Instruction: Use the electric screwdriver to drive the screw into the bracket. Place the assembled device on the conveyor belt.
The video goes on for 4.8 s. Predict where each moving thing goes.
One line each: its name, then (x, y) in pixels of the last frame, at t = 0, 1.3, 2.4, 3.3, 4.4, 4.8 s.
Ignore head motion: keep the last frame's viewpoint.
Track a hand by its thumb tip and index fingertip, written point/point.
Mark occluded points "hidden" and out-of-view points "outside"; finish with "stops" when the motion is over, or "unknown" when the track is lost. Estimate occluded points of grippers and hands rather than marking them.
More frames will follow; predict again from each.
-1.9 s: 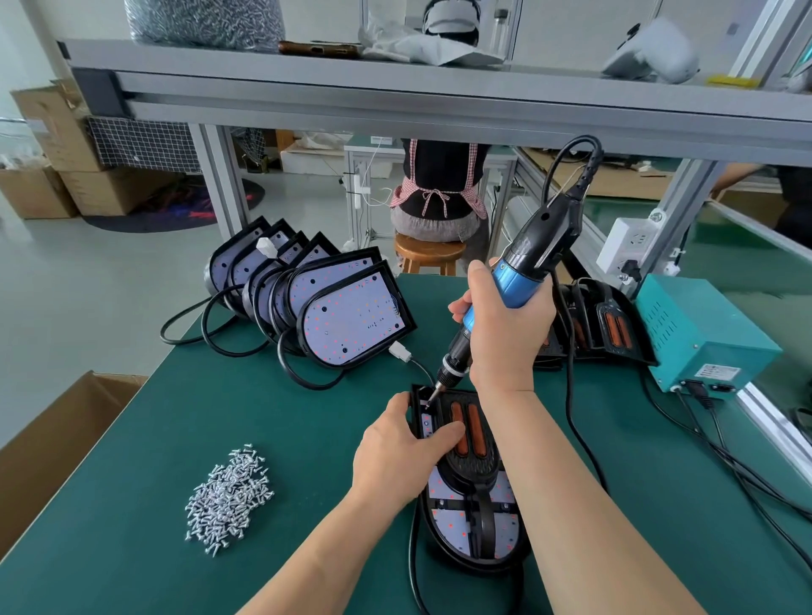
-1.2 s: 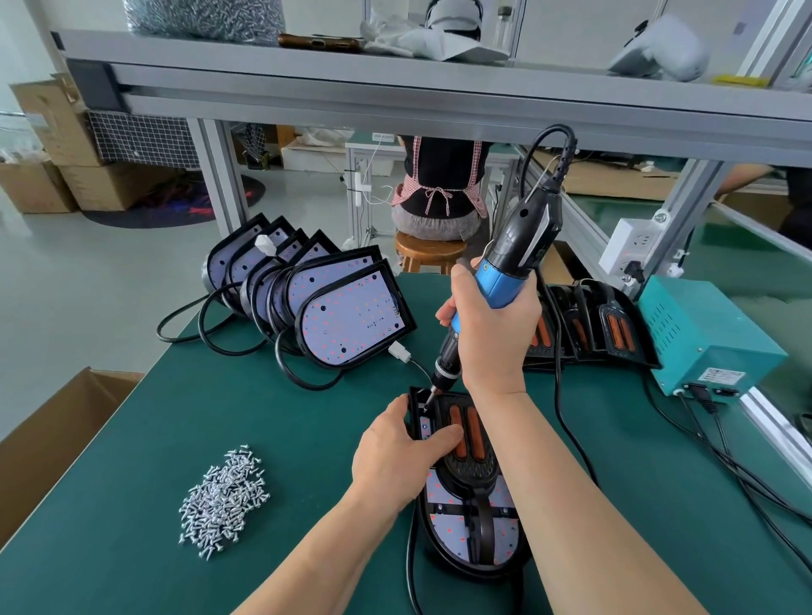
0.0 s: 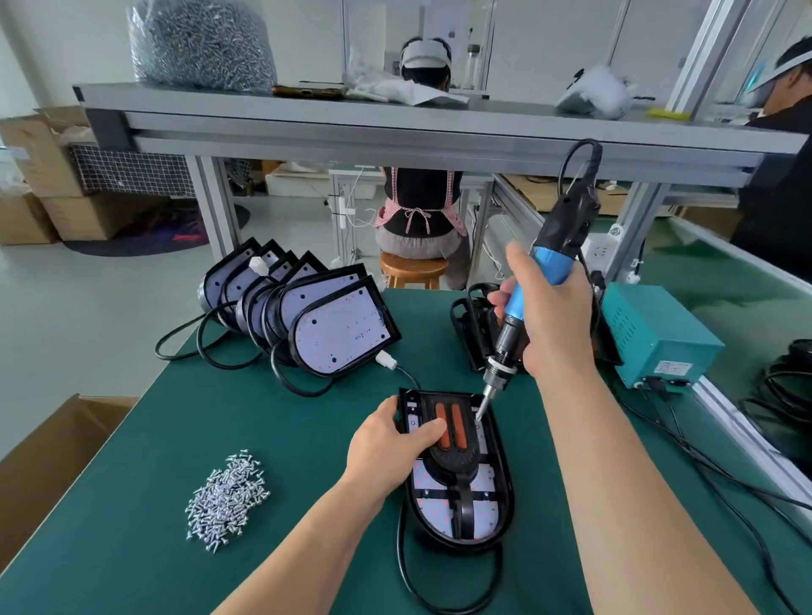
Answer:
blue and black electric screwdriver: (546, 269) (625, 431) stops
assembled lamp with orange-striped bracket: (454, 467) (448, 471) (712, 380) (703, 389) outside outside
left hand: (441, 420)/(424, 410) (427, 427)/(404, 393) (395, 422)/(410, 419) (552, 424)/(607, 402) (577, 437)/(590, 427) (534, 441)/(553, 437)
right hand: (509, 244)/(522, 256) (463, 385)/(464, 401) (677, 343)/(662, 339) (654, 355)/(623, 351) outside outside

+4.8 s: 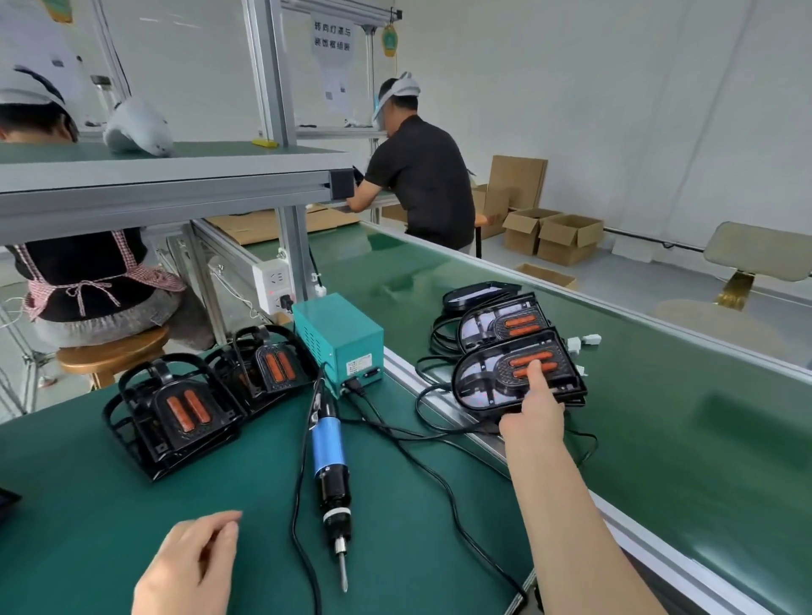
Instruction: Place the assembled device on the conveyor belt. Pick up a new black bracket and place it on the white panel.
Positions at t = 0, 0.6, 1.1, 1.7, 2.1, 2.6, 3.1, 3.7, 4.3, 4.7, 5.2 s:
assembled lamp with orange-striped bracket: (518, 374) (521, 361) (547, 348) (534, 362) (494, 376) (494, 376) hidden hidden hidden hidden hidden
assembled lamp with orange-striped bracket: (502, 322) (502, 322) (508, 300) (504, 305) (504, 305) (504, 305) hidden hidden hidden hidden hidden
black bracket with orange strips: (175, 406) (175, 406) (175, 406) (175, 406) (175, 406) (175, 406) (175, 406) (170, 412) (159, 409) (118, 534) (141, 560)
white panel in black housing with cable: (6, 502) (6, 502) (6, 502) (6, 502) (6, 502) (6, 502) (6, 502) outside (60, 544) (135, 565) (187, 567)
left hand: (235, 529)/(253, 511) (243, 528)/(256, 518) (254, 529)/(260, 520) (244, 530)/(252, 529) (215, 527)/(228, 522) (128, 593)/(153, 575) outside outside outside outside outside
right hand: (526, 368)/(529, 366) (509, 381)/(544, 365) (551, 370)/(601, 372) (510, 372)/(524, 377) (412, 380)/(430, 367) (185, 450)/(196, 414) (165, 446)/(164, 462) (192, 440)/(185, 455) (210, 443)/(208, 421) (161, 450)/(122, 451) (128, 495)/(113, 497)

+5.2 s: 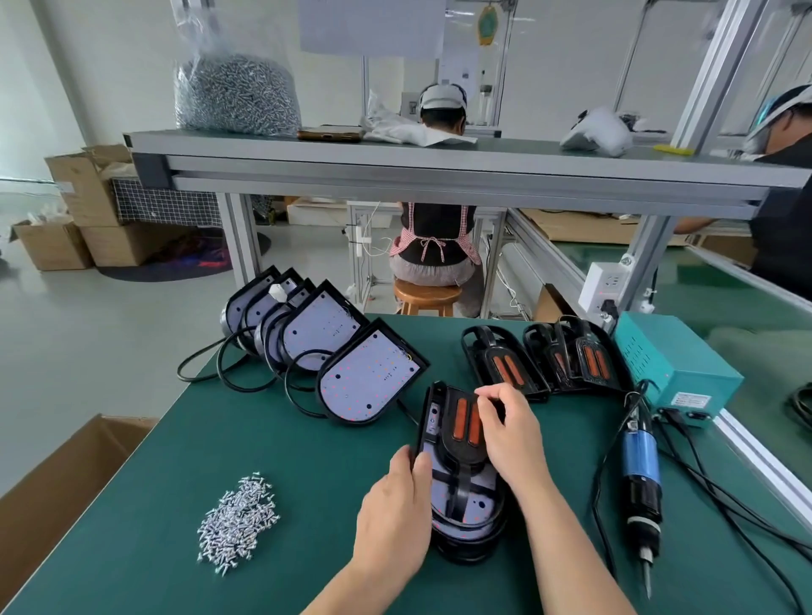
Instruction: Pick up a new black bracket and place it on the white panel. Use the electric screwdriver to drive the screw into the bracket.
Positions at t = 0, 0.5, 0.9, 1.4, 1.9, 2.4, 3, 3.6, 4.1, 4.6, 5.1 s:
black bracket with orange strips: (464, 446) (465, 447) (461, 452) (457, 450) (482, 455) (487, 450) (478, 450) (459, 488) (475, 498) (439, 486) (466, 498)
white panel in black housing with cable: (462, 472) (462, 472) (459, 473) (454, 469) (473, 484) (473, 478) (478, 473) (460, 509) (478, 518) (435, 504) (466, 519)
white panel in black housing with cable: (368, 373) (368, 373) (368, 373) (368, 373) (368, 373) (388, 369) (400, 373) stops
left hand: (416, 453)/(423, 457) (416, 448)/(404, 428) (417, 446)/(408, 426) (350, 395)/(332, 376) (409, 410)/(410, 401) (428, 420)/(435, 403) (412, 391)/(449, 429) (423, 468)/(409, 444) outside/(398, 587) (354, 513)/(377, 493) (244, 469)/(263, 463)
right hand: (483, 399)/(474, 395) (493, 403)/(479, 395) (487, 408)/(471, 401) (463, 401)/(478, 394) (470, 392)/(462, 415) (466, 390)/(453, 412) (473, 389)/(473, 408) (475, 411)/(479, 423) (483, 414)/(482, 429) (462, 425)/(461, 419) (471, 425)/(458, 416)

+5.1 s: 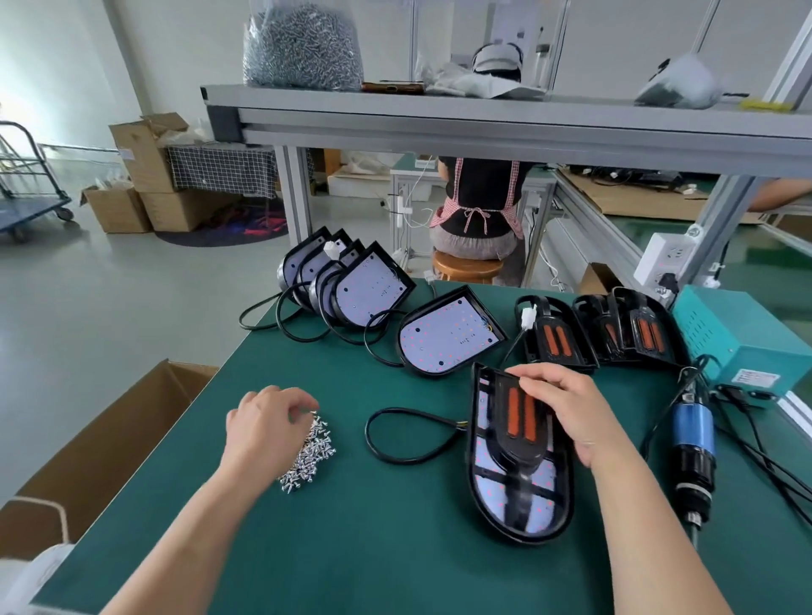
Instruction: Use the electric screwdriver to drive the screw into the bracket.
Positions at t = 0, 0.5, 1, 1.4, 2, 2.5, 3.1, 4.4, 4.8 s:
blue and black electric screwdriver: (693, 434) (693, 434) (698, 431) (704, 412) (678, 405) (709, 384) (727, 369) (719, 345) (721, 313)
black bracket with orange strips: (520, 439) (541, 455) (541, 455) (541, 455) (541, 455) (541, 455) (541, 455) (541, 455) (528, 447)
white panel in black housing with cable: (519, 459) (542, 476) (542, 476) (542, 476) (542, 476) (542, 476) (542, 476) (542, 476) (528, 468)
small silver screw: hidden hidden hidden (489, 397) (521, 410) (551, 423) (532, 411) (524, 403) (564, 395)
left hand: (303, 406)/(319, 403) (323, 404)/(327, 409) (428, 399)/(437, 394) (478, 395)/(489, 396) (575, 418)/(588, 425) (542, 428)/(555, 417) (519, 418)/(525, 414) (521, 414)/(521, 376) (518, 410)/(461, 359)
right hand: (518, 385)/(506, 374) (548, 376)/(539, 355) (663, 432)/(722, 441) (692, 361)/(680, 387) (700, 369)/(663, 366) (737, 329)/(697, 325) (722, 306)/(727, 325) (705, 294)/(710, 310) (694, 274)/(709, 287)

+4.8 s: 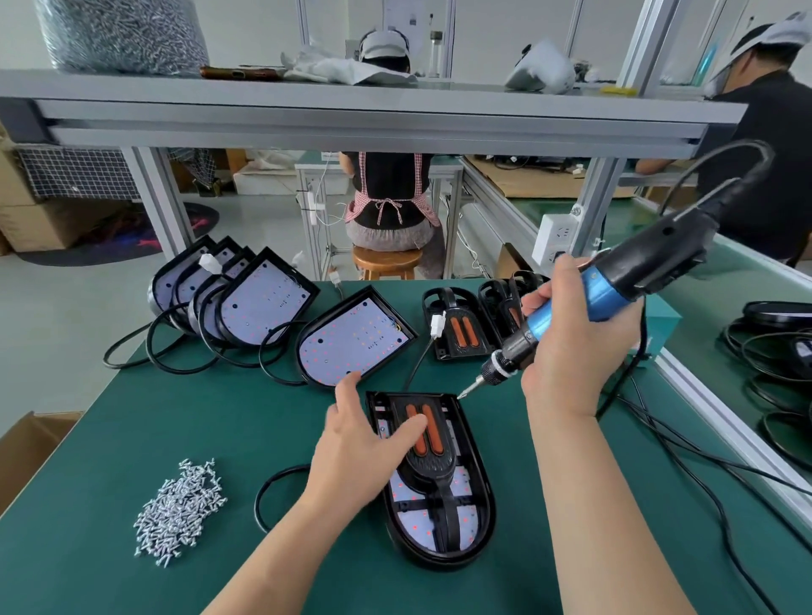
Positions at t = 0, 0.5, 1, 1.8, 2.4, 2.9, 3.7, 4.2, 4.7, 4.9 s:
blue and black electric screwdriver: (586, 298) (531, 298) (497, 288) (475, 289) (526, 314) (552, 361) (590, 430) (605, 416) (609, 409) (609, 408)
small silver screw: (461, 397) (452, 407) (448, 410) (446, 410) hidden hidden hidden hidden hidden hidden
small silver screw: hidden hidden hidden hidden hidden hidden hidden (391, 437) (425, 450) (428, 449)
left hand: (423, 416)/(363, 369) (427, 414)/(384, 403) (427, 413)/(384, 405) (426, 410)/(382, 400) (425, 414)/(384, 404) (271, 426)/(279, 431) (189, 453)/(194, 451) (389, 446)/(388, 429) (429, 460)/(423, 437) (428, 457)/(421, 437)
right hand: (563, 260)/(577, 271) (501, 274)/(514, 281) (466, 268)/(477, 272) (440, 284)/(451, 286) (497, 291)/(511, 284) unknown

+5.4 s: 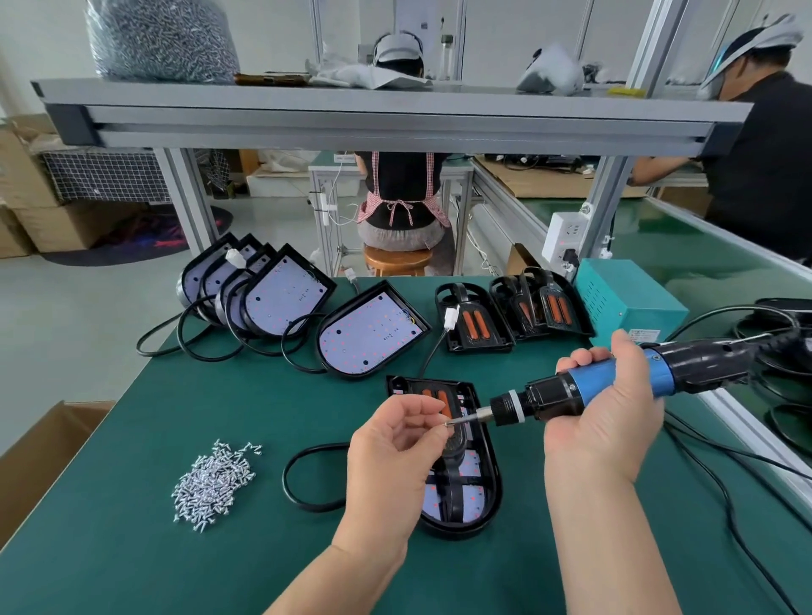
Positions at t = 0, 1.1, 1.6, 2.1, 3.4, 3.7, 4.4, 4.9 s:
blue and black electric screwdriver: (609, 380) (562, 346) (523, 337) (528, 343) hidden (588, 411) (573, 391) (574, 394)
small silver screw: (448, 424) (479, 469) (474, 473) hidden hidden hidden hidden hidden
left hand: (442, 430)/(444, 410) (450, 424)/(387, 384) (451, 424)/(391, 382) (452, 423)/(396, 384) (253, 449)/(264, 442) (249, 448)/(260, 449) (403, 450)/(396, 435) (415, 457)/(414, 442)
right hand: (628, 346)/(623, 348) (525, 323)/(541, 323) (486, 321)/(500, 324) (483, 343)/(496, 342) unknown

